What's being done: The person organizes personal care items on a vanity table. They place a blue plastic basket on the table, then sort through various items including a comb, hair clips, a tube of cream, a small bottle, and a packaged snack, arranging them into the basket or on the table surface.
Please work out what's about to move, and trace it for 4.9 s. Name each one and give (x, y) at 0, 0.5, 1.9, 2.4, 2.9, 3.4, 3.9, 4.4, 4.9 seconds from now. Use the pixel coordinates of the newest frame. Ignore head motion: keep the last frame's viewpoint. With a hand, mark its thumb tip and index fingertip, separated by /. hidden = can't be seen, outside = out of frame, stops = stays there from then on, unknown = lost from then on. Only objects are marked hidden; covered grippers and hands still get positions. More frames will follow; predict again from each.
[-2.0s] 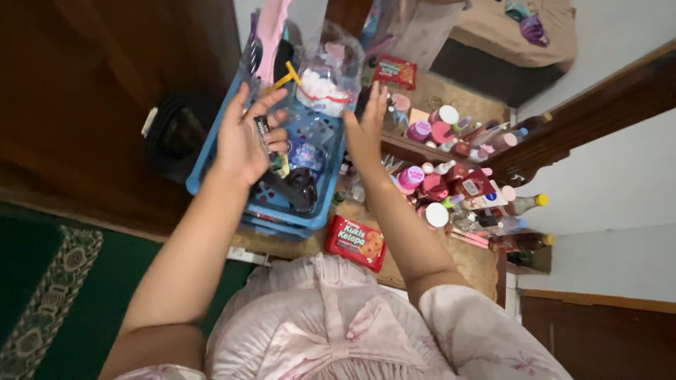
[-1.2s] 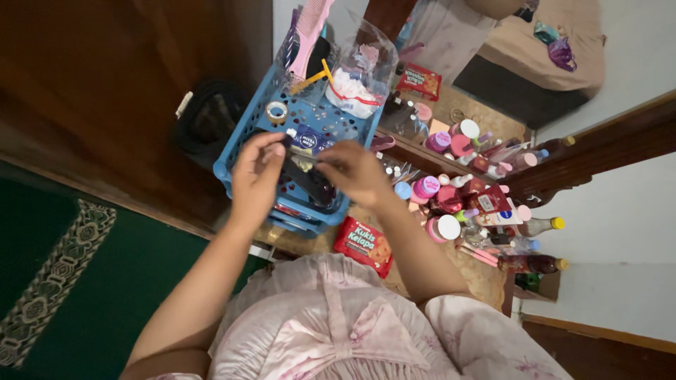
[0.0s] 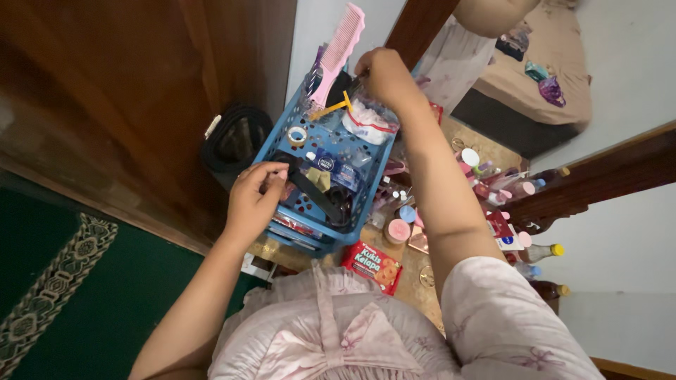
metal nail clipper: hidden hidden hidden (303, 176) (241, 175) (256, 180) (238, 182) (218, 185) (220, 188)
blue Nivea Men sachets: (337, 169) (337, 169) (337, 169) (332, 167) (328, 165) (366, 134) (315, 161) (242, 171) (245, 174)
crumpled banknotes: (319, 179) (319, 179) (319, 179) (319, 179) (319, 179) (319, 179) (317, 176) (316, 173) (375, 136)
left hand: (283, 174)/(285, 169) (285, 176)/(286, 171) (258, 178)/(263, 174) (313, 182)/(308, 165) (253, 177)/(255, 175) (272, 174)/(277, 176) (319, 162)/(313, 153) (245, 170)/(239, 165) (248, 172)/(242, 172)
right hand: (365, 80)/(360, 70) (363, 78)/(363, 71) (358, 77)/(359, 74) (318, 165)/(324, 157) (333, 186)/(334, 157) (358, 138)/(366, 123) (341, 144)/(334, 139) (311, 185)/(317, 175) (371, 132)/(372, 128)

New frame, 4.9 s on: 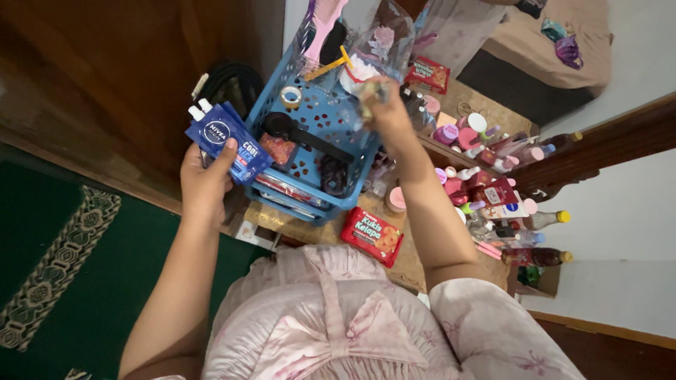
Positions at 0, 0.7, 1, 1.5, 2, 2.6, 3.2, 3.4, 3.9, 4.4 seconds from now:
blue Nivea Men sachets: (229, 142) (231, 142) (230, 142) (242, 142) (262, 133) (257, 132) (260, 132) (243, 127) (252, 118) (228, 128)
black wristwatch: (295, 132) (296, 125) (292, 123) (274, 127) (312, 82) (325, 100) (327, 101) (324, 108) (297, 154) (276, 170)
crumpled banknotes: (370, 97) (334, 117) (326, 125) (290, 125) (337, 86) (343, 96) (342, 100) (341, 103) (325, 97) (306, 90)
left hand: (232, 141)/(227, 140) (235, 141)/(229, 140) (233, 140)/(227, 142) (238, 146)/(236, 145) (253, 124)/(258, 136) (250, 124)/(251, 134) (252, 124)/(249, 134) (237, 121)/(235, 127) (244, 117)/(255, 118) (223, 122)/(228, 118)
right hand: (365, 93)/(367, 88) (325, 135)/(332, 120) (314, 145)/(321, 128) (286, 148)/(288, 115) (325, 100)/(330, 89) (347, 107)/(348, 89) (339, 119)/(349, 95) (339, 122)/(346, 104) (283, 110)/(277, 114) (305, 102)/(305, 90)

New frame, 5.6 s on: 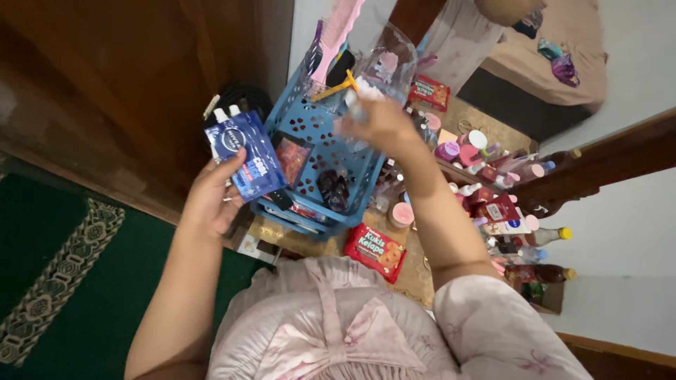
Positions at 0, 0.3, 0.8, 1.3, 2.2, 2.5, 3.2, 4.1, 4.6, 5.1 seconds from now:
metal nail clipper: hidden hidden hidden hidden hidden hidden hidden (240, 157) (207, 156) (204, 161)
blue Nivea Men sachets: (245, 155) (231, 153) (237, 159) (237, 163) (249, 162) (250, 163) (245, 163) (283, 145) (287, 121) (278, 122)
black wristwatch: (280, 198) (270, 196) (273, 202) (272, 206) (280, 208) (280, 207) (275, 206) (255, 184) (244, 171) (236, 170)
crumpled banknotes: (356, 110) (362, 154) (371, 110) (372, 106) (338, 160) (330, 170) (314, 198) stops
dark hair claw clip: (334, 188) (344, 176) (362, 127) (358, 119) (357, 125) stops
left hand: (240, 152)/(245, 146) (225, 150)/(228, 142) (233, 155)/(235, 151) (231, 159)/(235, 152) (245, 161)/(248, 154) (246, 161)/(247, 156) (243, 161)/(241, 156) (265, 150)/(269, 152) (234, 154)/(232, 135) (230, 160)/(214, 146)
right hand: (345, 130)/(355, 121) (350, 166)/(351, 159) (372, 124)/(370, 111) (373, 118)/(369, 106) (333, 176)/(336, 154) (327, 180)/(326, 174) (318, 198)/(320, 190) (298, 146)/(297, 140) (297, 127)/(304, 127) (271, 142)/(275, 121)

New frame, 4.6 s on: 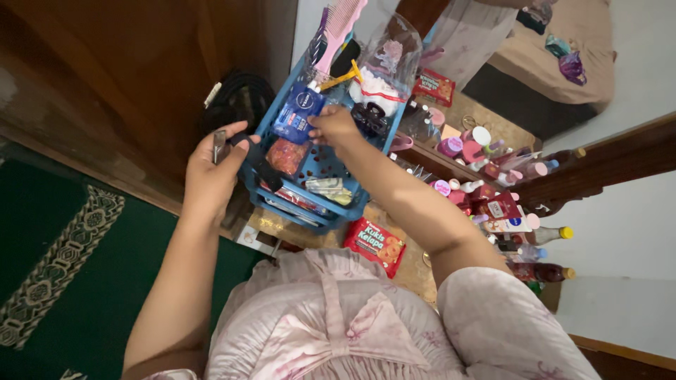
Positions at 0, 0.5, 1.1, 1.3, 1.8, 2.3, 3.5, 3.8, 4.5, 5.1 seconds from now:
metal nail clipper: (220, 146) (216, 150) (220, 150) (218, 146) (195, 157) (203, 158) (194, 162) (195, 162) (267, 153) (217, 153)
blue Nivea Men sachets: (298, 112) (288, 111) (300, 110) (307, 107) (232, 155) (235, 158) (226, 161) (226, 161) (308, 152) (325, 180)
black wristwatch: (256, 161) (248, 160) (253, 163) (247, 173) (224, 199) (228, 204) (222, 205) (220, 205) (277, 131) (245, 182)
crumpled banknotes: (330, 190) (330, 190) (330, 190) (330, 190) (324, 189) (328, 189) (288, 107) (294, 106) stops
left hand: (247, 144)/(245, 125) (242, 150)/(226, 135) (245, 150)/(236, 134) (235, 152)/(247, 142) (226, 146)/(225, 143) (231, 150)/(233, 149) (221, 153)/(224, 151) (223, 153)/(225, 152) (296, 151)/(294, 151) (238, 153)/(246, 142)
right hand: (308, 119)/(315, 119) (282, 133)/(287, 111) (306, 117)/(323, 92) (319, 121)/(327, 92) (316, 184)/(323, 174) (331, 199)/(328, 184) (289, 104)/(305, 99) (319, 97)/(323, 96) (315, 155)/(308, 138) (319, 177)/(320, 156)

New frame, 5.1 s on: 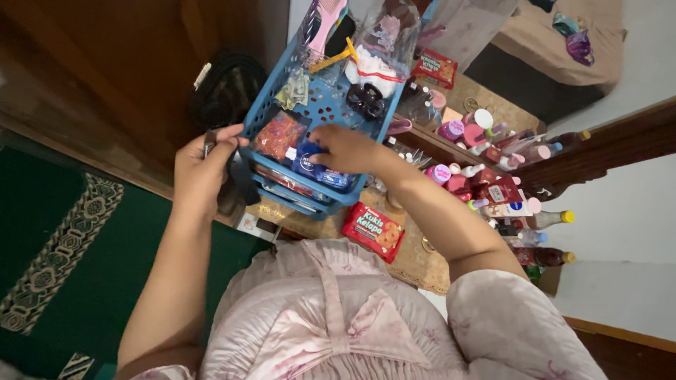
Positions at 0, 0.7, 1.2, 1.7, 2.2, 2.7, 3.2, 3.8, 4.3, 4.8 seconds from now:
metal nail clipper: (209, 142) (257, 152) hidden hidden hidden hidden hidden hidden hidden hidden
blue Nivea Men sachets: (322, 167) (313, 170) (313, 170) (313, 170) (313, 170) (326, 172) (330, 175) (329, 173) (318, 165) (308, 158)
black wristwatch: (240, 172) (299, 96) (294, 125) (277, 148) (282, 128) (324, 98) (350, 100) (360, 132) (356, 136) (352, 135)
dark hair claw clip: (365, 99) (365, 99) (365, 99) (365, 99) (365, 99) (365, 99) (365, 99) (365, 99) (365, 99) (352, 94)
left hand: (231, 142)/(239, 130) (286, 143)/(294, 134) (216, 128)/(231, 131) (208, 131)/(220, 134) (227, 132)/(232, 133) (302, 168)/(309, 149) (307, 175)/(319, 160) (341, 191)/(343, 164) (345, 171)/(339, 151) (344, 136)/(345, 110)
right hand: (315, 163)/(315, 141) (319, 97)/(310, 104) (300, 124)/(299, 121) (289, 150)/(285, 133) (291, 130)/(287, 124) (336, 94)/(333, 94) (358, 102)/(346, 85) (362, 127)/(363, 111) (353, 126)/(360, 117) (354, 96)/(361, 77)

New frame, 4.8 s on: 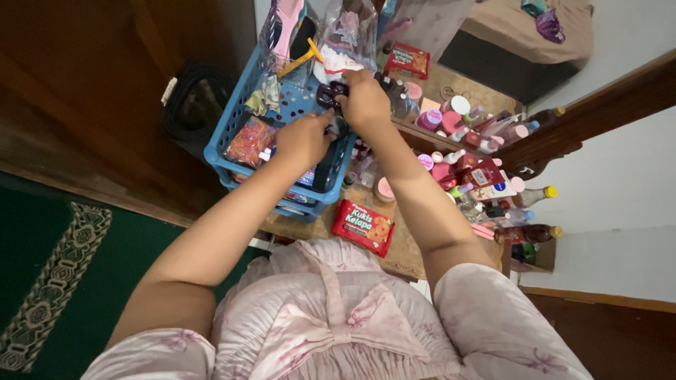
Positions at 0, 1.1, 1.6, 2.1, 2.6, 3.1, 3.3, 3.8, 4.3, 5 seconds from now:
metal nail clipper: hidden hidden hidden (260, 109) (230, 127) (221, 128) (223, 129) (238, 119) (295, 116) (268, 137)
black wristwatch: (336, 135) (315, 113) stops
dark hair claw clip: (332, 95) (349, 93) (343, 94) (291, 110) (292, 35) (255, 21) (252, 20) (238, 14) stops
pink comb: (285, 25) (285, 25) (285, 25) (285, 25) (285, 25) (285, 25) (285, 25) (285, 25) outside outside
left hand: (331, 139)/(331, 112) (338, 105)/(339, 86) (330, 99)/(332, 87) (273, 114)/(276, 105) (249, 129)/(243, 117) (248, 128)/(239, 117) (248, 128)/(240, 115) (236, 98)/(258, 92) (292, 121)/(293, 112) (245, 65)/(232, 36)
right hand: (339, 98)/(344, 79) (361, 87)/(372, 61) (358, 80)/(378, 55) (302, 123)/(301, 94) (320, 67)/(320, 35) (297, 23)/(282, 19) (294, 26)/(274, 18) (322, 43)/(313, 33) outside outside

